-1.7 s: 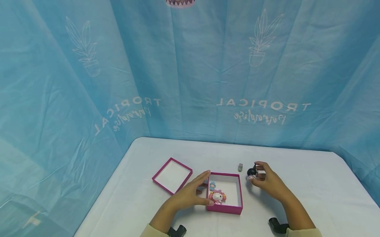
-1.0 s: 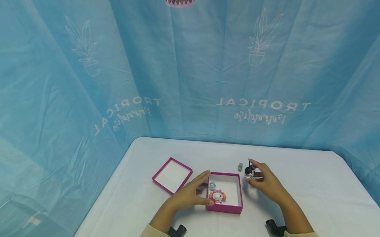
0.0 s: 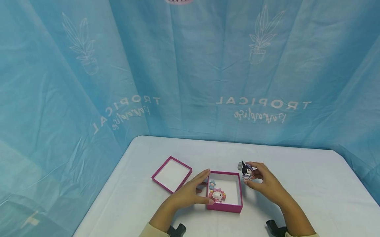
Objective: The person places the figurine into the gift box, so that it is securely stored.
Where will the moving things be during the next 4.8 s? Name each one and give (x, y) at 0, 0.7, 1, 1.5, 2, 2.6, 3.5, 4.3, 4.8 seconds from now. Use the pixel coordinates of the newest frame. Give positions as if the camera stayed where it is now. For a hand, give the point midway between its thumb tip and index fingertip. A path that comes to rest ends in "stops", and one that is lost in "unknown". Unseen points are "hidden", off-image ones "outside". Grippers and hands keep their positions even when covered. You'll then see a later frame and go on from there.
black-eared Kuromi figurine: (247, 172) (241, 176) (239, 178) (236, 180) (231, 184) stops
right hand: (238, 171) (231, 174) (229, 178) (227, 180) (223, 184) stops

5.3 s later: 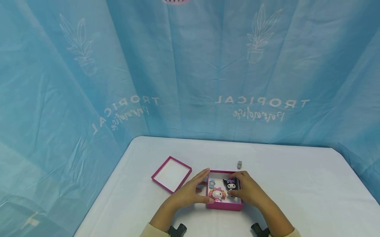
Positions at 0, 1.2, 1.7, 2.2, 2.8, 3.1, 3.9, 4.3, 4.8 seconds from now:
right hand: (222, 184) (233, 165) (234, 164) (233, 164) (233, 164) (233, 163) (234, 165) (235, 164) (237, 162)

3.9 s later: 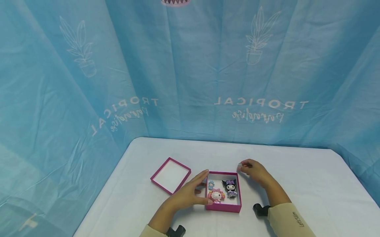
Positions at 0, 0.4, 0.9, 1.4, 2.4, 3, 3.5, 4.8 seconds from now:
tiny gray figurine: (240, 166) (242, 166) (244, 165) (246, 164) (245, 166) (242, 169) (240, 171) (235, 180)
right hand: (233, 166) (235, 165) (236, 164) (239, 162) (234, 166) (233, 170) (228, 171) (224, 177)

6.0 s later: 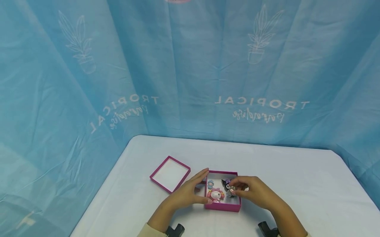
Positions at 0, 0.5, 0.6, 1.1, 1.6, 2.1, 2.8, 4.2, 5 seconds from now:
tiny gray figurine: (232, 190) (230, 194) (230, 194) (230, 198) (229, 200) stops
left hand: (205, 183) (205, 183) (205, 183) (205, 183) (205, 183) (205, 183) (205, 183) (205, 183) (191, 170)
right hand: (223, 189) (222, 193) (222, 194) (221, 197) (220, 201) (221, 201) (221, 200) (219, 190) (224, 188)

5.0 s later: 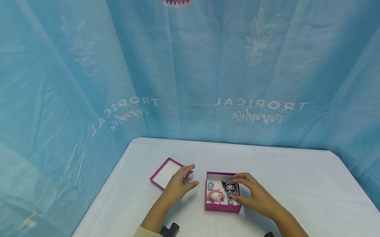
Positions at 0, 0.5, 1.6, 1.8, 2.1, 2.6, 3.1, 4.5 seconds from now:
magenta square box lid: (170, 176) (170, 176) (169, 175) (169, 175) (168, 175) (166, 173) (167, 165) (183, 171)
left hand: (191, 172) (180, 169) (177, 177) (177, 178) (175, 179) (172, 174) (166, 168) (164, 160)

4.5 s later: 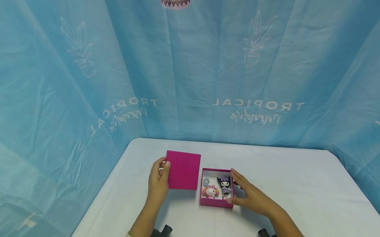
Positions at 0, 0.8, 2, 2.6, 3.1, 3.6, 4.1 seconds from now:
magenta square box lid: (182, 170) (195, 177) (205, 180) (215, 182) (217, 181) (218, 183) (217, 185)
magenta gift box base: (217, 188) (217, 188) (217, 193) (216, 202) stops
left hand: (163, 160) (174, 165) (186, 175) (195, 178) (197, 179) stops

